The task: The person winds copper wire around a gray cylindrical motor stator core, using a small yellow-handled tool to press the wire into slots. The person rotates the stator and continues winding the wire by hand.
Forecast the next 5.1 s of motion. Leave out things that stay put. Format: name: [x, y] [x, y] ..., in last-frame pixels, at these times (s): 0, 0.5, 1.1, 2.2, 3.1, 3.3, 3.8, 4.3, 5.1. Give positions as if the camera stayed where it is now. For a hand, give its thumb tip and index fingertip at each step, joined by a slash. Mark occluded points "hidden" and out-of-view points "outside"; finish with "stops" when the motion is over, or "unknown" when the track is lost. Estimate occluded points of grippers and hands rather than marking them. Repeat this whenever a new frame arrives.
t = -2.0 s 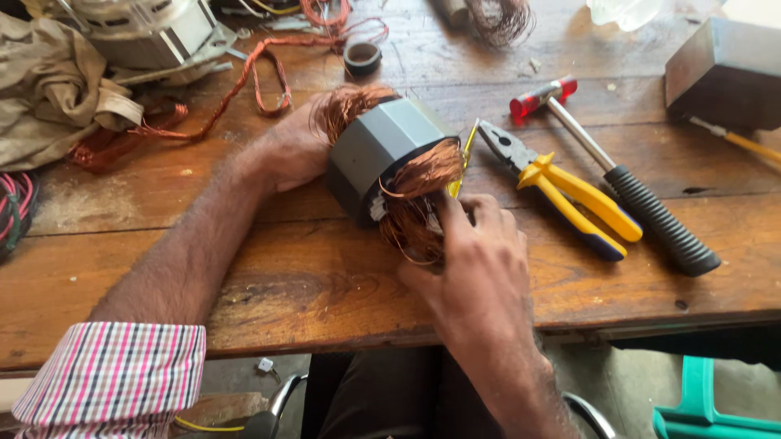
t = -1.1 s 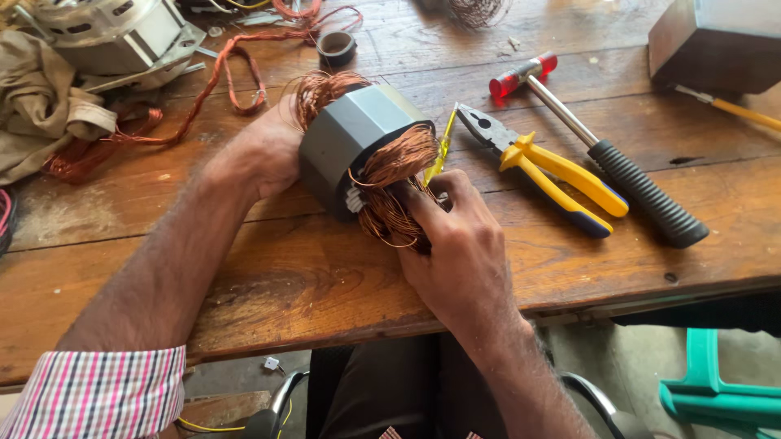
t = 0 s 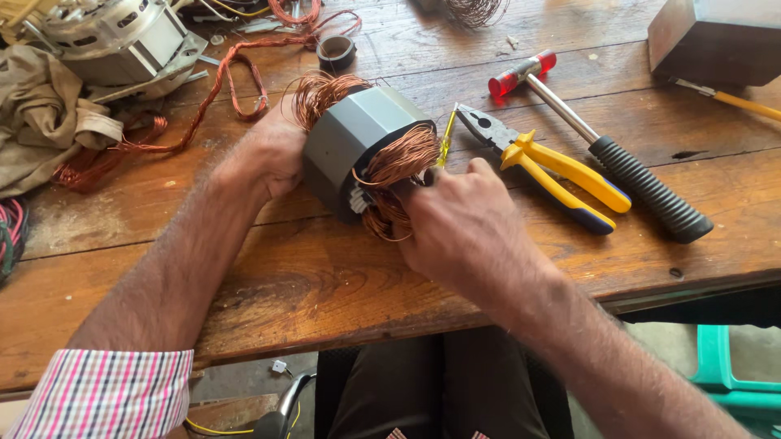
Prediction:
gray motor stator with copper windings: [367, 148] [378, 154] [380, 157] [379, 158] [375, 157] [375, 158] [382, 153] stops
small yellow-handled screwdriver: [444, 146] [444, 146] [444, 146] [444, 146] [483, 233] [455, 214] hidden hidden hidden
left hand: [354, 119]/[366, 108] [365, 134]/[378, 112] [378, 144]/[392, 107] [371, 142]/[381, 106] [369, 130]/[381, 101] [367, 137]/[380, 106] [375, 135]/[383, 91] [374, 131]/[380, 85] [368, 131]/[375, 104]
right hand: [414, 225]/[433, 227] [425, 249]/[425, 219] [430, 252]/[433, 210] [439, 182]/[444, 139] [472, 257]/[467, 211] [429, 205]/[432, 200] [418, 198]/[452, 220] [431, 205]/[450, 225] [412, 195]/[445, 213]

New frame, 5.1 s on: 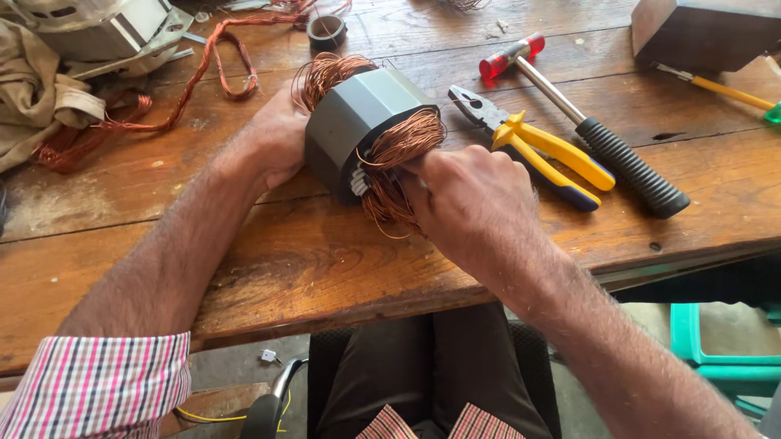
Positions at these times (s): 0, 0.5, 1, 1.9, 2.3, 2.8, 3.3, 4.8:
small yellow-handled screwdriver: hidden hidden [456, 204] [450, 203] [447, 202] [465, 199] [431, 186] [468, 187]
right hand: [404, 175]/[437, 194] [406, 181]/[436, 201] [432, 196]/[438, 204] [409, 177]/[433, 202] [432, 198]/[437, 201] [439, 200]/[439, 192] [410, 177]/[442, 189] [428, 195]/[462, 113]

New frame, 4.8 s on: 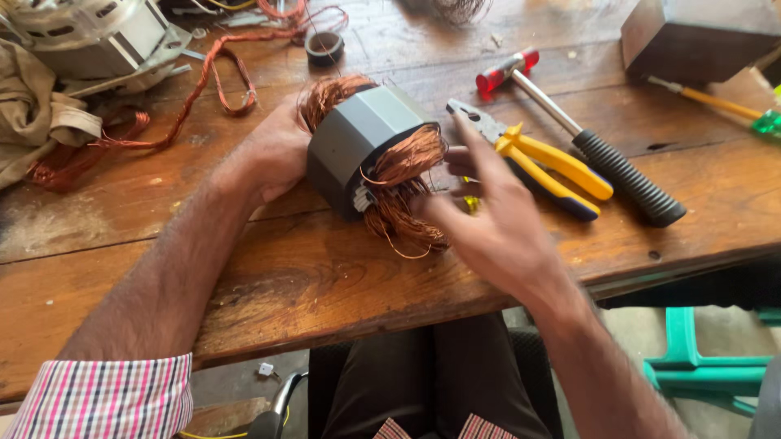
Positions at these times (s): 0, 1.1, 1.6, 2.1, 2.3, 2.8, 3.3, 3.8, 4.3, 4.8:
left hand: [363, 140]/[365, 90] [350, 104]/[367, 95] [351, 103]/[370, 101] [354, 132]/[362, 85] [354, 124]/[365, 96] [354, 128]/[367, 84] [352, 125]/[363, 97] [348, 131]/[361, 99] [349, 122]/[360, 94] [342, 132]/[360, 97]
right hand: [429, 207]/[460, 126] [410, 174]/[428, 134] [404, 170]/[417, 130] [417, 182]/[435, 129] [421, 186]/[440, 122] stops

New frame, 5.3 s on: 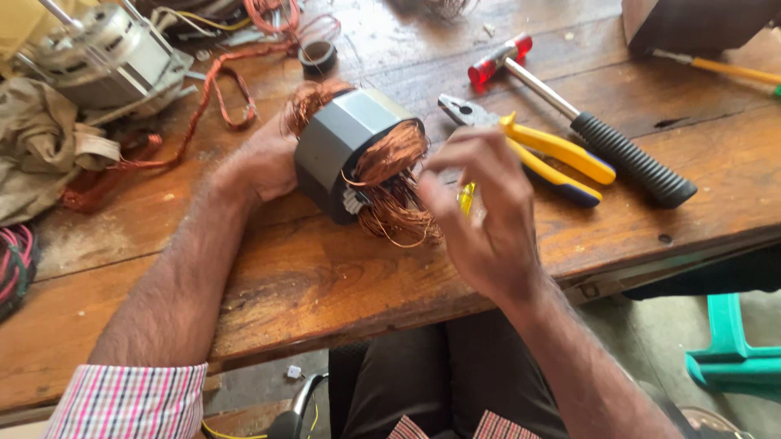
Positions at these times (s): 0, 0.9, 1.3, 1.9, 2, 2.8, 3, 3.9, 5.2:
gray motor stator with copper windings: [360, 155] [357, 154] [363, 153] [370, 156] [369, 156] [368, 155] [367, 155] [372, 150] [374, 148]
small yellow-handled screwdriver: [466, 195] [466, 195] [466, 195] [493, 178] [508, 173] [437, 194] [432, 196] [441, 205] hidden
left hand: [345, 135]/[354, 93] [347, 133]/[356, 98] [353, 140]/[365, 104] [358, 142]/[374, 106] [360, 144]/[375, 103] [356, 141]/[366, 105] [356, 142]/[366, 101] [359, 133]/[373, 99] [363, 139]/[375, 89]
right hand: [427, 183]/[431, 166] [400, 258]/[426, 209] [410, 246]/[427, 203] [491, 197]/[503, 163] [513, 202]/[517, 178] [416, 197]/[412, 188] [400, 190]/[402, 184] [429, 199]/[444, 218] [397, 188]/[433, 206]

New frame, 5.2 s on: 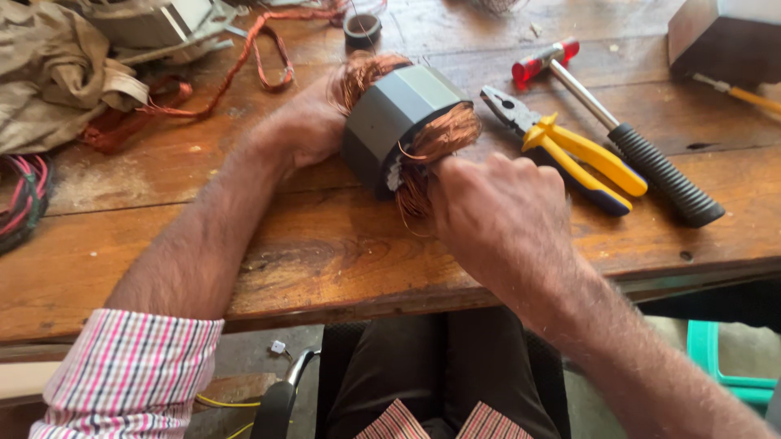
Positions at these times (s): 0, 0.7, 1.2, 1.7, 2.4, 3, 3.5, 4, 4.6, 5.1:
gray motor stator with copper windings: [406, 130] [392, 139] [381, 144] [398, 138] [403, 137] [394, 134] [388, 132] [383, 141] [398, 138] [401, 132]
small yellow-handled screwdriver: hidden [499, 214] [538, 167] [554, 193] [554, 193] [554, 193] [554, 193] [554, 193] [554, 193] [512, 157]
left hand: [397, 120]/[416, 71] [388, 130]/[412, 95] [373, 127]/[392, 93] [387, 120]/[404, 89] [394, 120]/[409, 77] [383, 110]/[397, 69] [380, 106]/[392, 73] [379, 114]/[391, 85] [398, 108]/[409, 81] [402, 106]/[416, 74]
right hand: [431, 172]/[462, 196] [475, 216]/[470, 191] [524, 180]/[529, 141] [463, 183]/[494, 100] [436, 157]/[438, 125] [432, 160]/[445, 118] [435, 145]/[444, 109] [418, 151]/[421, 118] [485, 156]/[482, 118] [509, 171]/[527, 119]

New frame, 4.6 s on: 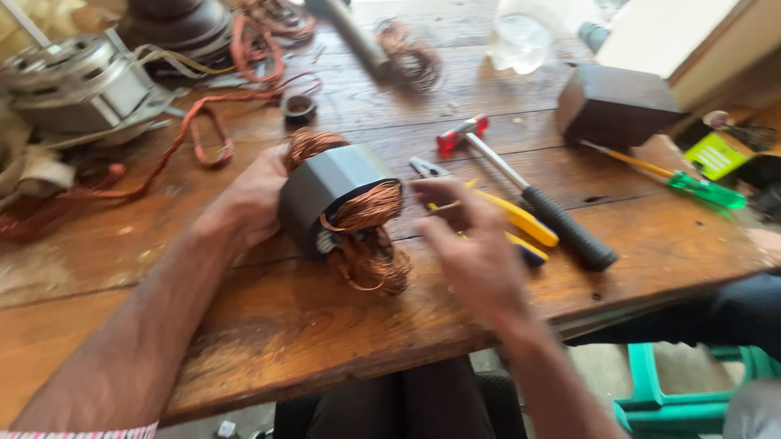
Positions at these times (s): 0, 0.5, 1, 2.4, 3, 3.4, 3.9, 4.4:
gray motor stator with copper windings: [339, 204] [342, 199] [352, 194] stops
small yellow-handled screwdriver: [439, 210] [443, 218] [472, 249] hidden hidden [430, 269] [400, 249] [458, 257]
left hand: [336, 177]/[347, 152] [340, 177]/[351, 146] [344, 170]/[354, 159] [346, 179]/[360, 153] [343, 174]/[350, 159] [347, 174]/[360, 142] [346, 178]/[355, 156] [342, 185]/[355, 154]
right hand: [419, 219]/[414, 184] [444, 229]/[454, 182] [471, 280]/[467, 239] [375, 242]/[401, 255] [388, 250]/[410, 263] [404, 265]/[405, 253] [387, 245]/[409, 256] [444, 255]/[436, 227]

